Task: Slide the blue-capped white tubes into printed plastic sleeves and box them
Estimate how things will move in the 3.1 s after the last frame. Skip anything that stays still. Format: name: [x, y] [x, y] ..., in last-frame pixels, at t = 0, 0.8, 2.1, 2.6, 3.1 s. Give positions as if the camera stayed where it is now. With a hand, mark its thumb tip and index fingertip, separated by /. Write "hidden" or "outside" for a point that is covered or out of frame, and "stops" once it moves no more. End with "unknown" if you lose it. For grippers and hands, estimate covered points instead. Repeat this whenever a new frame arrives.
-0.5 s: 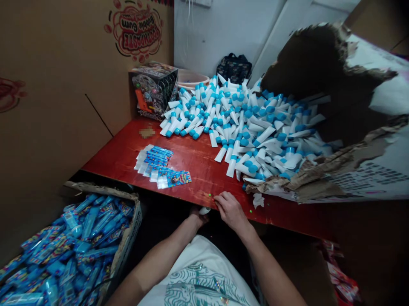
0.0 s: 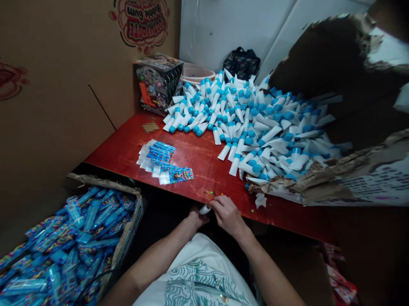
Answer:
left hand: [201, 199]/[206, 204] [201, 203]/[205, 204] [205, 201]/[207, 204] [207, 203]/[211, 207] [210, 201]/[213, 207]
right hand: [215, 206]/[209, 206] [213, 200]/[208, 194] [215, 215]/[208, 206] [255, 214]/[253, 210] [230, 212]/[226, 210]

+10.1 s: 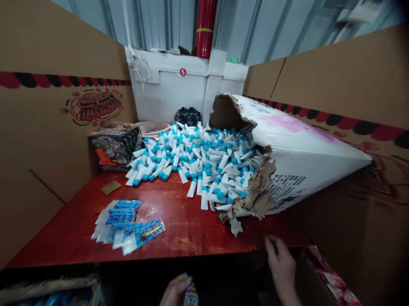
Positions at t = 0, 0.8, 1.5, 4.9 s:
printed blue plastic sleeve: [190, 294] [185, 243] [185, 247] hidden
left hand: [194, 276]/[190, 286] [181, 230]/[179, 238] [182, 232]/[180, 243] unknown
right hand: [268, 238]/[266, 237] [192, 188]/[190, 188] [191, 182]/[189, 182] [282, 212]/[286, 212]

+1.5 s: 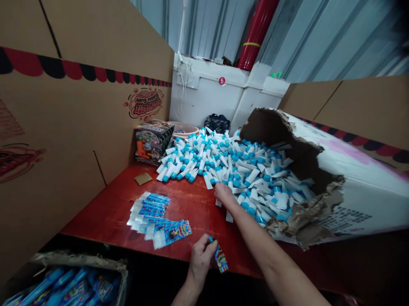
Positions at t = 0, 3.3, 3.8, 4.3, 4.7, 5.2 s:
printed blue plastic sleeve: [219, 257] hidden hidden hidden [248, 262] [240, 265]
uncapped white tube: hidden hidden [321, 244] [327, 284] [253, 277] [235, 284]
right hand: [218, 190]/[215, 188] [316, 245]/[319, 246] [320, 249]/[319, 250] [326, 297]/outside [256, 300]/outside outside

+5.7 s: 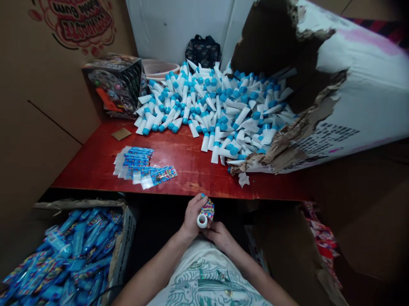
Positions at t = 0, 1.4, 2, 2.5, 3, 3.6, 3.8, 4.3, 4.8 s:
printed blue plastic sleeve: [208, 208] [213, 221] [216, 219] [215, 221] [214, 218] [213, 215] [212, 215] [213, 215] [202, 209]
uncapped white tube: [203, 221] [204, 226] [207, 225] [207, 225] [213, 228] [274, 186] [275, 184] [280, 188] [280, 188]
left hand: [208, 197]/[205, 203] [210, 212]/[209, 217] [215, 211]/[212, 213] [215, 211]/[214, 214] unknown
right hand: [203, 229]/[203, 234] [222, 236]/[212, 221] [218, 231]/[213, 212] [215, 230]/[211, 207] [216, 229]/[213, 215] [276, 191]/[272, 181] [278, 189]/[277, 176] [247, 192]/[245, 187] [244, 180]/[246, 182]

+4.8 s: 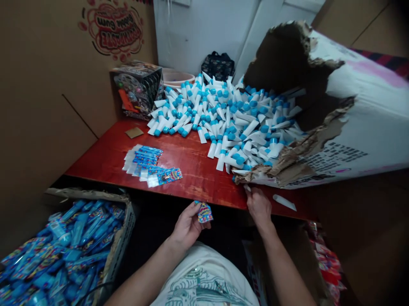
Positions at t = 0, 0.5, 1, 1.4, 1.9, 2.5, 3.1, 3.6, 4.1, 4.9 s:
printed blue plastic sleeve: [204, 212] [174, 195] [159, 181] [120, 176] [134, 179] [155, 178] [163, 182] [176, 181] [175, 183] [102, 217]
blue-capped white tube: hidden hidden hidden hidden [179, 137] [178, 189] [180, 192] [181, 187] [178, 187] [100, 216]
left hand: [202, 204]/[203, 202] [177, 188]/[179, 192] [155, 176]/[154, 176] [121, 170]/[124, 173] [125, 170]/[125, 172] [147, 174]/[146, 173] [155, 178]/[158, 175] [172, 180]/[185, 179] [179, 187]/[185, 182] [105, 207]/[100, 203]
right hand: [247, 189]/[249, 191] [246, 192]/[244, 190] [203, 161]/[198, 158] [186, 135]/[185, 134] [183, 140]/[182, 139] [189, 196]/[181, 186] [193, 202]/[184, 188] [185, 194]/[181, 185] [183, 195]/[182, 200] [166, 193]/[163, 189]

